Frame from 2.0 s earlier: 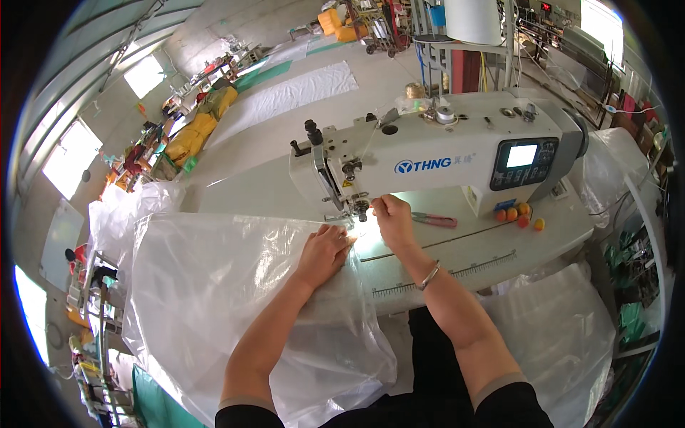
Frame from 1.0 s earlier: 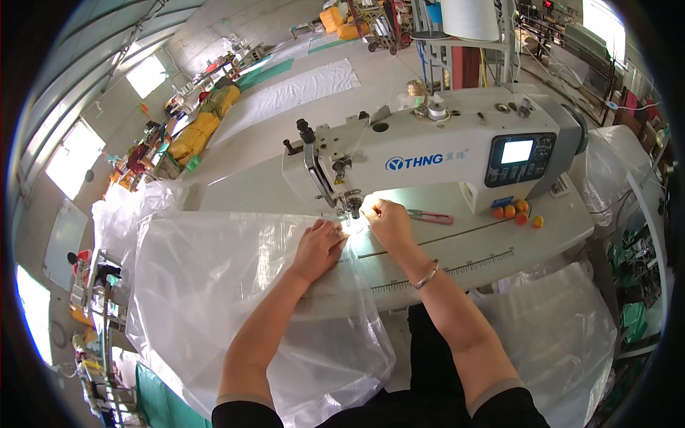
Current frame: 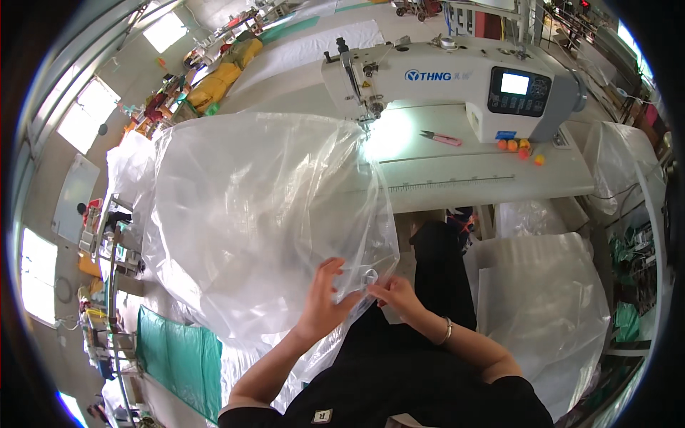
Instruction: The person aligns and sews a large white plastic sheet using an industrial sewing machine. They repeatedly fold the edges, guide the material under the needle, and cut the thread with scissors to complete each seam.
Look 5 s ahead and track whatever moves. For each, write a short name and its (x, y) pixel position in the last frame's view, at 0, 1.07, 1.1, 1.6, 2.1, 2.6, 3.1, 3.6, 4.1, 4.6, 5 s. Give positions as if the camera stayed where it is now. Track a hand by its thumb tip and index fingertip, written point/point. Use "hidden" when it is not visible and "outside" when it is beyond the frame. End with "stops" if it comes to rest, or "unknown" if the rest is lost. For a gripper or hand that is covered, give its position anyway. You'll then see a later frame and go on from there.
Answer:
large translucent white plastic sheet: (262, 225) (262, 224) (265, 222) (265, 217) (263, 208) (265, 213) (262, 215) (263, 206) (270, 205) (264, 205) (278, 225)
left hand: (349, 287)/(348, 271) (376, 284)/(368, 287) (382, 285)/(375, 287) (382, 293)/(375, 296) (370, 271)/(360, 277) (382, 221)/(375, 226) (377, 202)/(382, 191) (359, 172)/(362, 160) (362, 154)/(355, 140) (275, 269)/(274, 243) (272, 268)/(274, 243)
right hand: (369, 286)/(371, 290) (373, 243)/(366, 241) (367, 245)/(360, 241) (373, 166)/(384, 165) (381, 171)/(385, 165) (377, 165)/(381, 164) (382, 222)/(384, 209) (371, 196)/(375, 193) (380, 185)/(385, 181) (345, 278)/(344, 270) (412, 285)/(409, 283)

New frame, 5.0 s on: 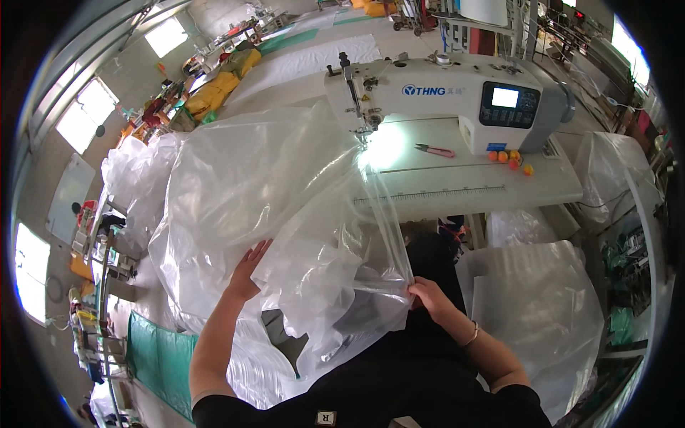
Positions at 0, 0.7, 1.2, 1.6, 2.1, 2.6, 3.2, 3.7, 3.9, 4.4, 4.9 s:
large translucent white plastic sheet: (278, 230) (267, 228) (270, 236) (273, 232) (273, 230) (267, 222) (266, 222) (264, 216) (266, 212) (268, 213) (269, 221)
left hand: (270, 273)/(274, 249) (280, 311)/(279, 302) (318, 285)/(321, 278) (369, 294)/(363, 294) (360, 306)/(365, 307) (375, 305)/(380, 300) (375, 318)/(376, 313) (353, 286)/(352, 285) (353, 264)/(350, 267) (373, 212)/(368, 214) (377, 201)/(381, 190)
right hand: (408, 291)/(405, 290) (390, 306)/(388, 312) (383, 319)/(380, 324) (371, 339)/(379, 335) (353, 343)/(365, 335) (361, 236)/(350, 237) (379, 176)/(383, 175) (376, 183)/(379, 179) (376, 183)/(378, 180) (375, 168)/(378, 168) (384, 212)/(385, 209)

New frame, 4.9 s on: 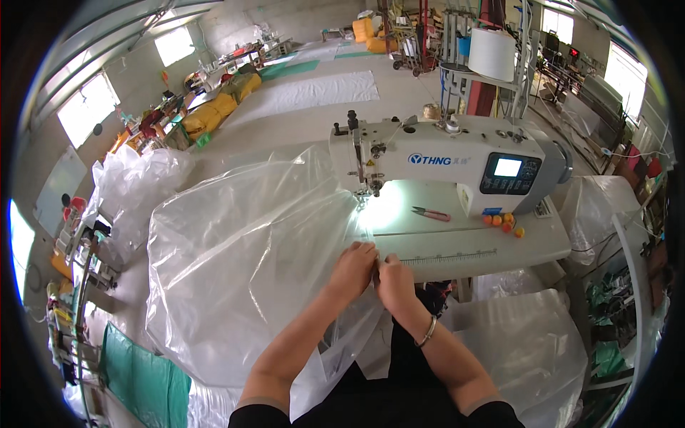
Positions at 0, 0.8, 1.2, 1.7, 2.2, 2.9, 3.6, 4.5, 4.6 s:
large translucent white plastic sheet: (262, 273) (271, 262) (274, 266) (271, 261) (269, 256) (270, 257) (271, 255) (253, 267) (253, 268)
pink-handled thread snips: (431, 214) (431, 214) (431, 214) (431, 214) (431, 214) (431, 214) (431, 214) (373, 226) (372, 226)
left hand: (373, 263)/(377, 252) (361, 244)/(365, 226) (365, 265)/(377, 247) (354, 254)/(366, 244) (349, 226)/(359, 221) (373, 242)/(371, 225) (371, 251)/(367, 236) (334, 228)/(332, 222) (334, 229)/(332, 223)
right hand: (378, 273)/(380, 270) (376, 251)/(375, 244) (385, 268)/(384, 250) (369, 267)/(374, 247) (367, 246)/(371, 228) (389, 188)/(386, 195) (391, 195)/(394, 202) (372, 229)/(373, 220) (370, 230)/(370, 220)

